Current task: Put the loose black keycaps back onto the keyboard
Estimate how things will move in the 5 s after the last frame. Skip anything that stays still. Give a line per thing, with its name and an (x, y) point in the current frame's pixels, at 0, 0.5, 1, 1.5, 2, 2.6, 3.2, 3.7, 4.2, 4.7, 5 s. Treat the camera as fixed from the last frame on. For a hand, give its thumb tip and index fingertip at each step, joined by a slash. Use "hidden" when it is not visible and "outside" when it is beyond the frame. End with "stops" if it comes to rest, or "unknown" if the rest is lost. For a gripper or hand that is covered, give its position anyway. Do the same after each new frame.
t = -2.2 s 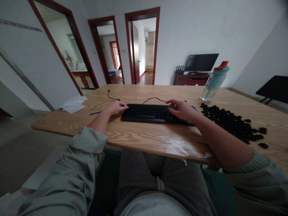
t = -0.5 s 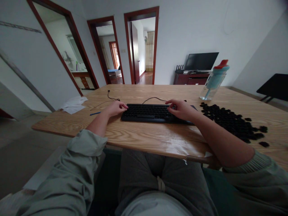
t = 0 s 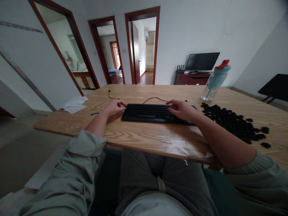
black keycap: (125, 107) (127, 113) (128, 113) (126, 115) (126, 115) (125, 116) hidden hidden hidden hidden hidden
left hand: (126, 109)/(126, 107) (126, 114)/(127, 113) (127, 114)/(128, 113) (125, 116)/(126, 115) (124, 116)/(127, 116) (123, 118)/(127, 115) (122, 116)/(125, 113) (122, 118)/(126, 117) (125, 118)/(126, 115) (126, 117)/(124, 117) (125, 115)/(124, 116)

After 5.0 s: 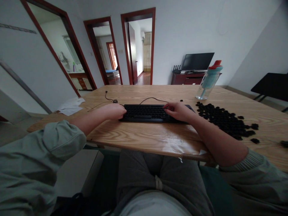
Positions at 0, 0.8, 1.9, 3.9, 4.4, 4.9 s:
left hand: (122, 116)/(121, 117) (121, 118)/(122, 116) (121, 109)/(122, 109) (158, 118)/(161, 117) unknown
right hand: (166, 111)/(164, 110) (162, 112)/(161, 110) (163, 111)/(162, 110) (235, 126)/(231, 122) (242, 120)/(239, 119) (224, 130)/(223, 130)

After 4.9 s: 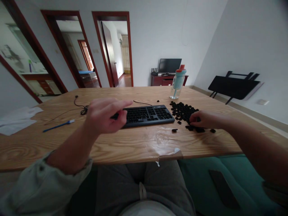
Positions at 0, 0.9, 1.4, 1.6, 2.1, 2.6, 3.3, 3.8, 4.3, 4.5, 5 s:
black keycap: (191, 123) (142, 107) (145, 108) (143, 108) (115, 115) (93, 121) (97, 120) (98, 120) hidden hidden hidden
left hand: (122, 114)/(126, 108) (146, 111)/(145, 102) (144, 113)/(147, 105) (143, 111)/(145, 105) (109, 121)/(113, 119) (92, 123)/(95, 120) (96, 122)/(98, 120) (96, 121)/(99, 120) unknown
right hand: (192, 126)/(192, 126) (144, 108)/(143, 109) (145, 106)/(147, 111) (144, 106)/(146, 112) (140, 118)/(137, 115) (141, 119)/(140, 117) (141, 120)/(140, 120) (142, 121)/(141, 120) stops

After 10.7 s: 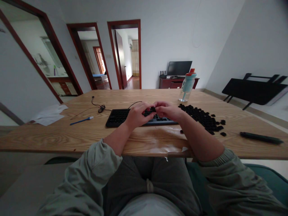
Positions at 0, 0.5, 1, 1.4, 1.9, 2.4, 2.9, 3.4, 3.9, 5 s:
black keycap: (153, 109) (152, 112) (110, 112) (113, 113) stops
left hand: (154, 114)/(155, 106) (150, 115)/(156, 109) (109, 114)/(110, 112) (114, 115)/(113, 116) stops
right hand: (155, 110)/(154, 109) (150, 116)/(149, 115) (150, 119)/(150, 119) stops

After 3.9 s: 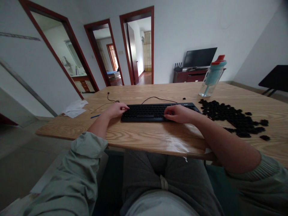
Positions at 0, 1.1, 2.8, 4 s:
right hand: (166, 117)/(166, 117) (166, 117)/(166, 117) (167, 117)/(167, 117) (169, 111)/(170, 113)

